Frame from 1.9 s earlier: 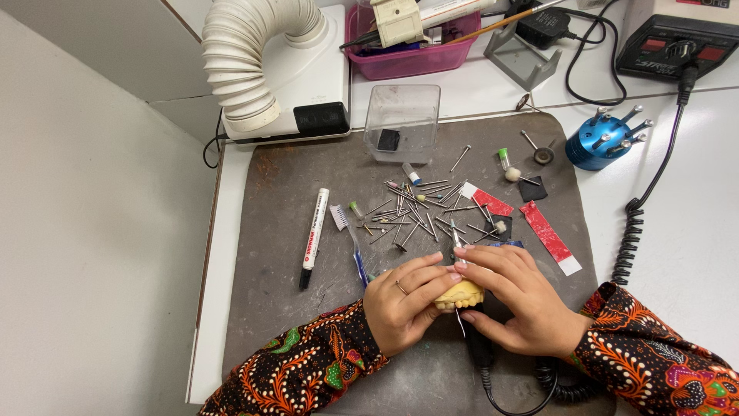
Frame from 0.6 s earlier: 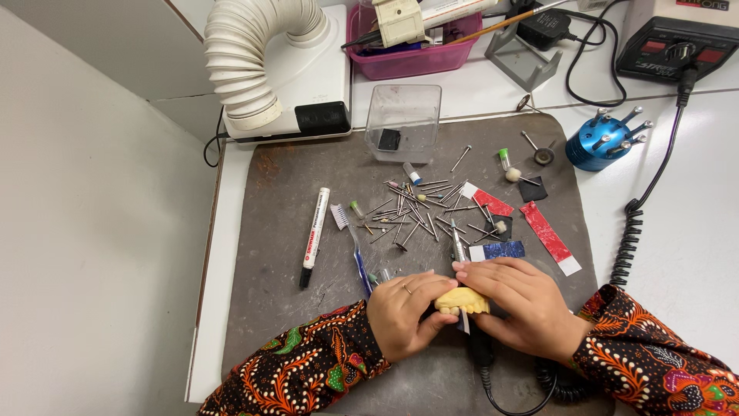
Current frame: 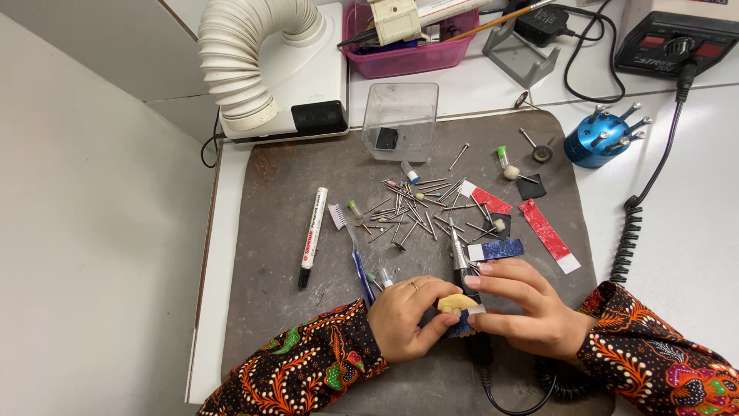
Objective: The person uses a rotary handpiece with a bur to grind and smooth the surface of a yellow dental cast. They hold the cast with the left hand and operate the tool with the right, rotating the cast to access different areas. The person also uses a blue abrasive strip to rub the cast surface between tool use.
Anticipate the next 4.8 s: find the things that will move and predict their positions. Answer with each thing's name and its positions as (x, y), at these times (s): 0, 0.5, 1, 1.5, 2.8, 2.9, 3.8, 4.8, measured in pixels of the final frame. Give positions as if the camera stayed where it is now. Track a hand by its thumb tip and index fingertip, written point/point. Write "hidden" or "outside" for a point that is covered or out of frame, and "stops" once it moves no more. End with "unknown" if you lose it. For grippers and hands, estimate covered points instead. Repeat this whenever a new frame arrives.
yellow dental cast: (458, 307) (461, 315) (459, 318) (461, 315) (454, 314) (455, 314) (455, 314) (464, 333)
long blue strip with white tab: (464, 324) (454, 345) (474, 337) (479, 239) (453, 352) (453, 352) (462, 358) (448, 343)
left hand: (457, 318)/(456, 290) (458, 323)/(461, 295) (458, 325)/(462, 302) (449, 303)/(454, 288) (446, 297)/(448, 282) (442, 296)/(444, 281) (442, 298)/(448, 279) (454, 320)/(462, 304)
right hand: (479, 321)/(472, 317) (485, 309)/(479, 308) (502, 294)/(497, 293) (517, 259)/(519, 246) (489, 324)/(484, 319) (488, 322)/(482, 317) (495, 322)/(495, 320) (492, 305)/(476, 300)

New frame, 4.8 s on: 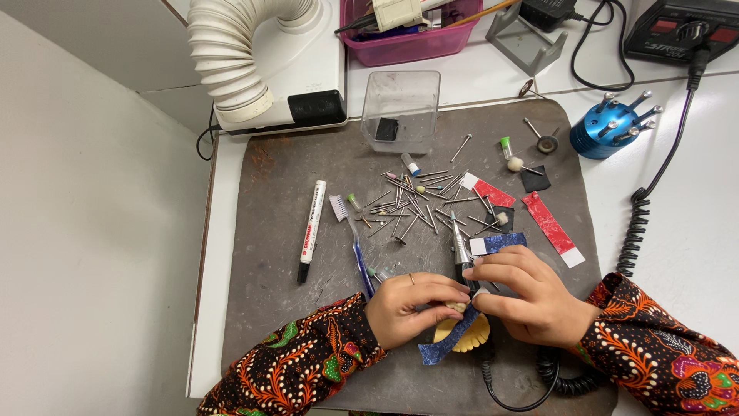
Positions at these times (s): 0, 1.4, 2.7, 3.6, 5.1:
yellow dental cast: (464, 328) (464, 327) (453, 324) (460, 315) (457, 314)
long blue strip with white tab: (448, 337) (453, 337) (460, 343) (453, 327) (474, 312)
left hand: (454, 314)/(461, 299) (455, 314)/(461, 297) (452, 312)/(462, 295) (450, 304)/(454, 284) (448, 306)/(453, 288)
right hand: (492, 300)/(475, 295) (483, 300)/(473, 285) (481, 326)/(468, 327) (466, 331)/(469, 288) (474, 310)/(475, 290)

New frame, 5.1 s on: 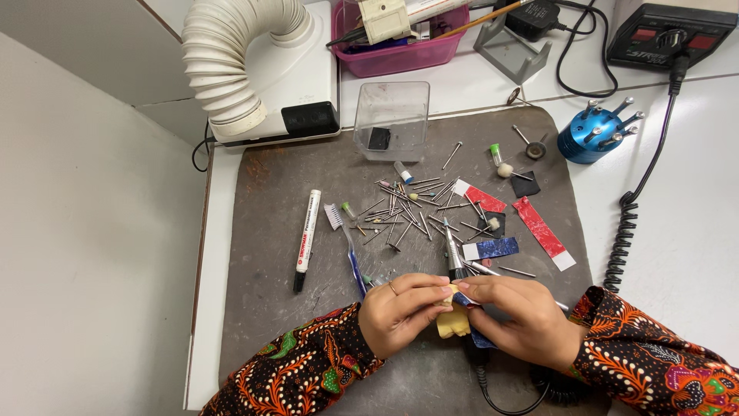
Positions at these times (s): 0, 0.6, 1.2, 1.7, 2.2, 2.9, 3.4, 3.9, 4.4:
yellow dental cast: (453, 317) (454, 320) (451, 302) (450, 311) (451, 316) (446, 310) (454, 313) (454, 313) (459, 306)
long blue strip with white tab: (470, 314) (471, 314) (467, 317) (466, 329) (468, 335) (461, 335) (463, 336) (454, 340) (453, 330)
left hand: (444, 308)/(448, 291) (446, 308)/(452, 288) (455, 318)/(452, 281) (456, 330)/(446, 295) (457, 336)/(447, 297) (447, 319)/(444, 288) (450, 336)/(449, 292) (447, 337)/(447, 282) (448, 323)/(434, 306)
right hand: (470, 313)/(470, 293) (470, 313)/(471, 295) (472, 319)/(471, 294) (471, 333)/(468, 304) (472, 335)/(471, 310) (479, 329)/(473, 281) (468, 332)/(456, 296) (474, 339)/(459, 305) (472, 335)/(458, 286)

